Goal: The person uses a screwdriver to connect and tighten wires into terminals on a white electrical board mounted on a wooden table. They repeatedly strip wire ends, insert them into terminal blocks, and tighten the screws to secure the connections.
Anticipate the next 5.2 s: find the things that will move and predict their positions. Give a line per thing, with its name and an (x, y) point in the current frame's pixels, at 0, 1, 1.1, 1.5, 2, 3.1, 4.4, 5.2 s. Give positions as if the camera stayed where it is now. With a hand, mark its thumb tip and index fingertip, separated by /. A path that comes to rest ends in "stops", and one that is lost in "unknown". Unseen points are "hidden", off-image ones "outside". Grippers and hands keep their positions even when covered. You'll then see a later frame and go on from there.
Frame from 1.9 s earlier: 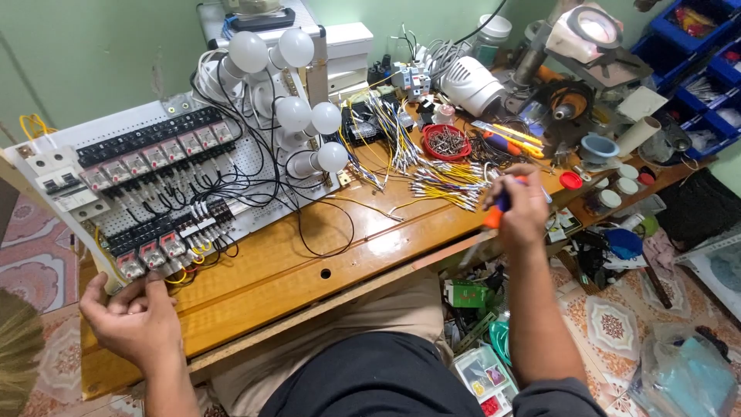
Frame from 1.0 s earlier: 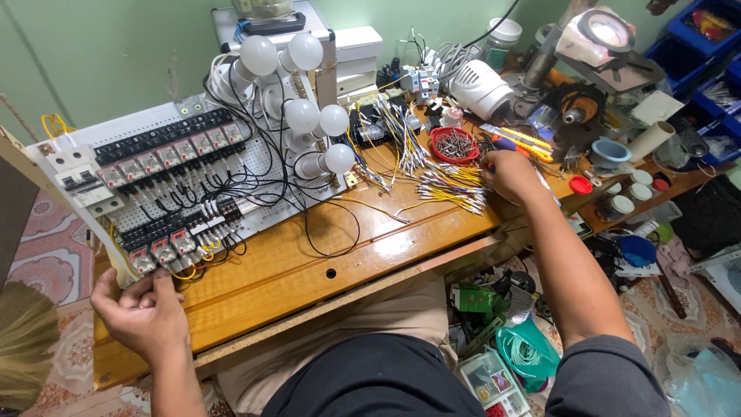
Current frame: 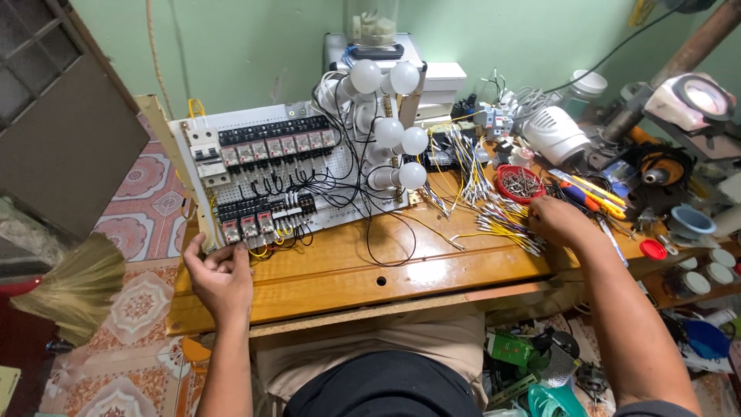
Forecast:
orange and blue screwdriver: hidden (399, 274) (373, 292) (336, 303) (333, 306) (317, 306) (343, 310) (347, 314)
short black wire with white ends: hidden (362, 252) (327, 258) (285, 273) (280, 286) (272, 287) (308, 310) (321, 311)
left hand: (239, 249)/(201, 238) (240, 250)/(204, 237) (240, 248)/(206, 236) (236, 254)/(207, 232) (232, 253)/(212, 231) (257, 264)/(207, 224) (309, 290)/(317, 297) (314, 299)/(326, 304)
right hand: (529, 226)/(535, 219) (368, 272)/(369, 272) (335, 276)/(335, 279) (291, 290)/(294, 288) (287, 301)/(286, 301) (273, 303)/(271, 302) (309, 314)/(313, 313) (317, 316)/(331, 320)

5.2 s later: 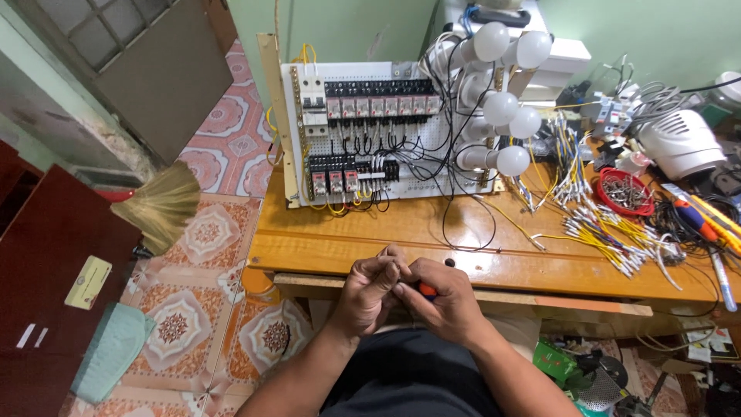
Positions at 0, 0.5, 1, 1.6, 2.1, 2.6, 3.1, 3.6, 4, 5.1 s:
orange and blue screwdriver: (427, 291) (425, 281) (397, 270) (388, 256) (378, 254) (375, 253) (375, 257) stops
short black wire with white ends: (401, 281) (402, 298) (373, 267) (367, 255) (354, 246) (352, 248) (351, 243) (352, 244) (352, 243) (335, 246)
left hand: (397, 269)/(407, 276) (397, 255)/(407, 265) (356, 235)/(364, 241) (319, 214)/(317, 205) (330, 210)/(308, 196) stops
right hand: (397, 285)/(409, 293) (396, 277)/(410, 287) (368, 262)/(369, 264) (356, 249)/(356, 249) (345, 229)/(342, 226) stops

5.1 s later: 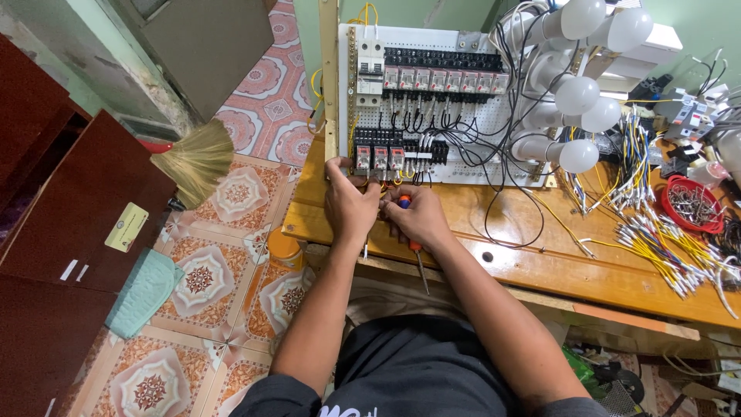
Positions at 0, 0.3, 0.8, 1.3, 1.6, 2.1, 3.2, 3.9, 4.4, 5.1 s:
orange and blue screwdriver: (413, 242) (413, 242) (429, 236) (399, 195) (393, 186) (375, 189) (377, 188) (375, 193) (371, 191) (418, 195)
left hand: (373, 183)/(349, 164) (370, 185)/(348, 167) (370, 184)/(348, 164) (370, 181)/(349, 160) (371, 181)/(348, 160) (368, 185)/(346, 158) (369, 184)/(347, 157) (370, 188)/(345, 157) (370, 180)/(345, 158) (371, 178)/(344, 151)
right hand: (382, 207)/(381, 205) (384, 206)/(381, 204) (423, 210)/(412, 197) (401, 217)/(398, 215) (394, 209)/(391, 208) (367, 216)/(353, 205) (373, 212)/(358, 200) (378, 211)/(365, 203) (378, 209)/(364, 202) (427, 205)/(421, 202)

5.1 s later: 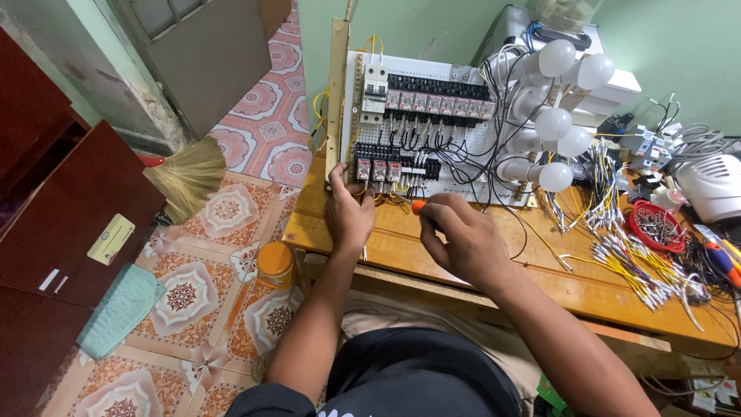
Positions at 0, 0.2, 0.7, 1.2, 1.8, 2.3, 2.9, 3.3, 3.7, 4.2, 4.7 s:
orange and blue screwdriver: (418, 206) (406, 200) (396, 195) (385, 208) (378, 199) (379, 192) (378, 200) (402, 209) (427, 201) (407, 231) (409, 233)
short black wire with white ends: (369, 229) (369, 228) (369, 230) (368, 233) (367, 238) (367, 237) (366, 235) (367, 227) (367, 227) (363, 216) (363, 212)
left hand: (370, 194)/(345, 167) (371, 194)/(345, 166) (374, 191)/(343, 163) (371, 194)/(344, 166) (367, 195)/(344, 166) (362, 193)/(344, 166) (371, 196)/(346, 169) (373, 196)/(346, 169) (381, 236)/(364, 220) (353, 225)/(357, 221) (352, 204)/(336, 185)
right hand: (426, 216)/(421, 212) (412, 211)/(406, 206) (398, 206)/(397, 206) (385, 222)/(370, 212) (378, 218)/(361, 201) (368, 211)/(375, 201) (376, 223)/(378, 215) (388, 218)/(397, 201) (444, 199)/(439, 193) (408, 236)/(412, 224) (405, 237)/(411, 229)

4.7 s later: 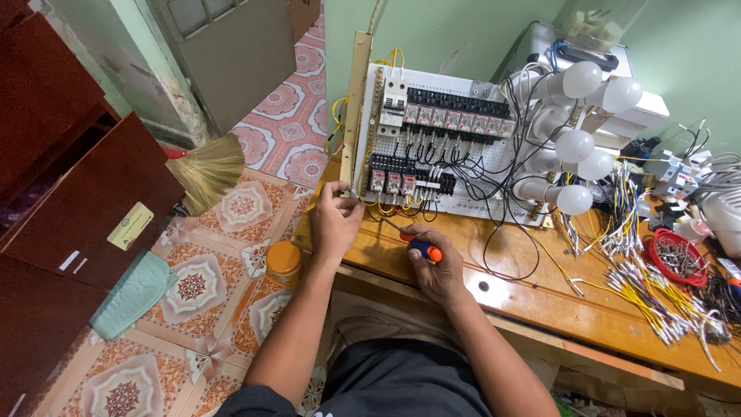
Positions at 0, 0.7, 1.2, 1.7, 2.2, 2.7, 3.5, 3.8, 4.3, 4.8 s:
orange and blue screwdriver: (415, 242) (416, 239) (417, 238) (417, 237) (418, 237) (418, 238) (410, 215) (380, 219) (380, 219) (398, 209)
left hand: (361, 209)/(347, 188) (354, 214)/(355, 209) (363, 213)/(358, 210) (370, 210)/(370, 205) (355, 206)/(360, 197) (356, 203)/(351, 184) (367, 213)/(368, 208) (369, 213)/(370, 208) (366, 212)/(372, 211) (367, 210)/(365, 207)
right hand: (411, 246)/(417, 238) (409, 244)/(417, 234) (412, 242)/(418, 232) (413, 240)/(420, 231) (416, 241)/(421, 232) (418, 240)/(423, 230) (396, 218)/(399, 201) (383, 210)/(373, 198) (383, 209)/(374, 198) (383, 216)/(390, 205)

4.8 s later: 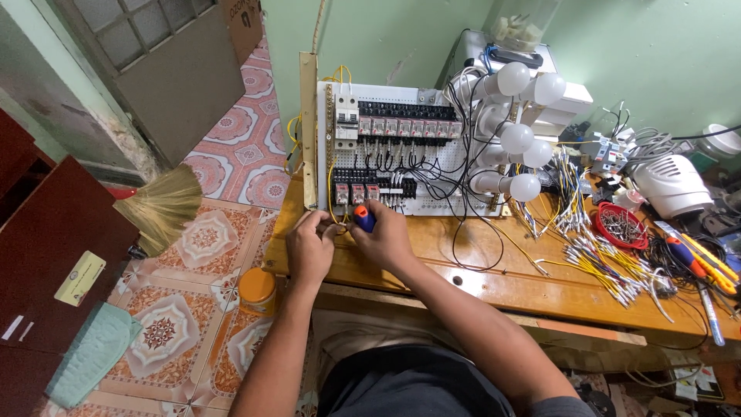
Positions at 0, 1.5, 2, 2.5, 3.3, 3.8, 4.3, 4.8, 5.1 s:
orange and blue screwdriver: (366, 220) (382, 229) (369, 225) (368, 222) (356, 241) (363, 257) (381, 257) (368, 234) (358, 231)
left hand: (335, 226)/(333, 223) (350, 223)/(347, 221) (350, 221)/(345, 223) (339, 216)/(334, 208) (331, 221)/(330, 216) (338, 218)/(335, 214) (336, 219)/(324, 198) (339, 218)/(318, 191) (337, 218)/(317, 192)
right hand: (351, 230)/(358, 218) (359, 226)/(368, 220) (365, 227)/(363, 224) (364, 224)/(363, 218) (355, 251)/(351, 235) (355, 265)/(359, 252) (371, 264)/(375, 249) (363, 261)/(360, 257) (359, 255)/(355, 256)

